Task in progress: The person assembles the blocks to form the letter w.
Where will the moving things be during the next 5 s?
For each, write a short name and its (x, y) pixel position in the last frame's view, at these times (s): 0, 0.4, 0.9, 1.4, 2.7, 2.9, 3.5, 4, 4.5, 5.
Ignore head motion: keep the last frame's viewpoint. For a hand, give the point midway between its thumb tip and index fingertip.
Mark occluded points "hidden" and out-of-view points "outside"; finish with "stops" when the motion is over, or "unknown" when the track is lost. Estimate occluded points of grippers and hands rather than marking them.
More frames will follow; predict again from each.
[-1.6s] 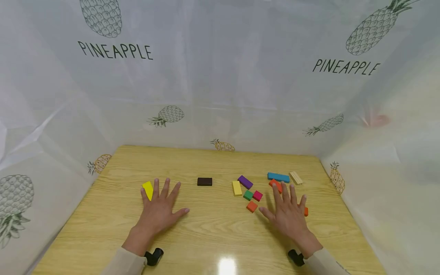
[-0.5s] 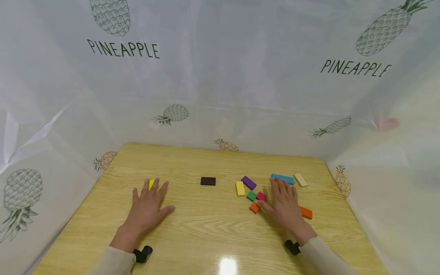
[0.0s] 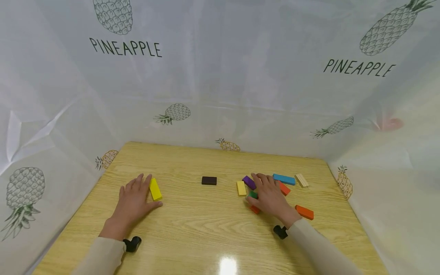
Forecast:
long bright yellow block: (155, 189) (155, 189) (155, 188) (156, 188) (201, 207) stops
pale yellow block: (241, 188) (241, 188) (241, 188) (241, 188) (241, 188) (241, 188) (241, 188) (240, 188) (234, 183) (219, 179)
left hand: (154, 190) (154, 190) (154, 191) (155, 191) (202, 211) (203, 211) (201, 206) (203, 212) stops
right hand: (251, 188) (244, 190) (242, 191) (243, 190) (243, 190) (242, 190) (241, 190) (242, 190) (237, 185) (220, 182)

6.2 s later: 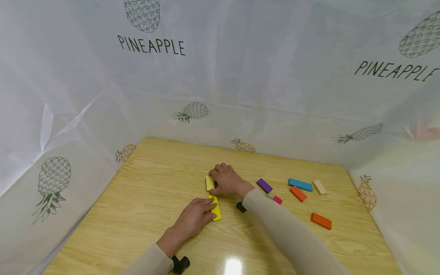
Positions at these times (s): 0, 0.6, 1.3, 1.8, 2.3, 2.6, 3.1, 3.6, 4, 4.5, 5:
right hand: (210, 184) (209, 184) (210, 186) (210, 187) (210, 187) (214, 185) (223, 185) (236, 186) (252, 191) (271, 208) (277, 217)

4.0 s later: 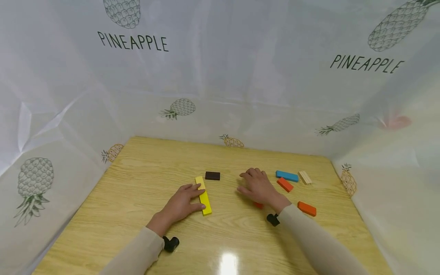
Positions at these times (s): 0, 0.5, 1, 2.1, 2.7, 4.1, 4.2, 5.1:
small orange square block: (259, 205) (259, 204) (258, 202) (235, 206) (219, 214) (216, 216) stops
right hand: (240, 185) (258, 199) (264, 208) (239, 209) (222, 218) (217, 220) (218, 219) (222, 192)

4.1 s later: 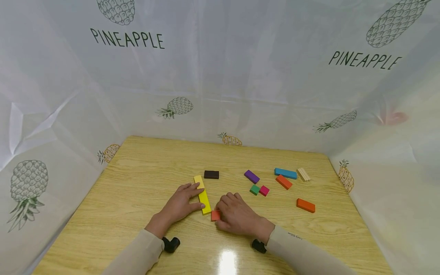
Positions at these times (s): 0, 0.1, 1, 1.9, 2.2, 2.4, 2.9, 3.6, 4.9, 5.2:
dark brown block: (212, 174) (212, 174) (212, 174) (211, 175) (212, 174) (218, 174) (226, 175) (224, 176) (226, 187) (226, 194)
right hand: (217, 219) (217, 218) (221, 191) (216, 176) (218, 176) (223, 177) (230, 174) (224, 177) (229, 191) (229, 197)

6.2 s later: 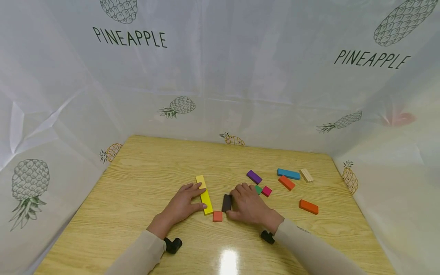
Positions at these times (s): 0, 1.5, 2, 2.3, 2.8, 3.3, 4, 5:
purple block: (254, 176) (254, 176) (254, 176) (254, 177) (252, 178) (242, 179) (242, 178) (231, 184)
right hand: (230, 207) (230, 206) (250, 186) (258, 182) (257, 188) (248, 186) (246, 182) (235, 187)

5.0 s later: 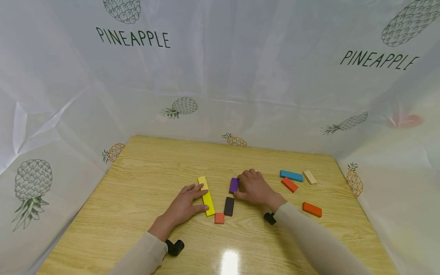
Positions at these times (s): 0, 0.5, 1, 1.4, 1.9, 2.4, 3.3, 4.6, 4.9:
right hand: (237, 188) (236, 189) (235, 189) (235, 190) (234, 191) (234, 191) (241, 189) (264, 196) (265, 196)

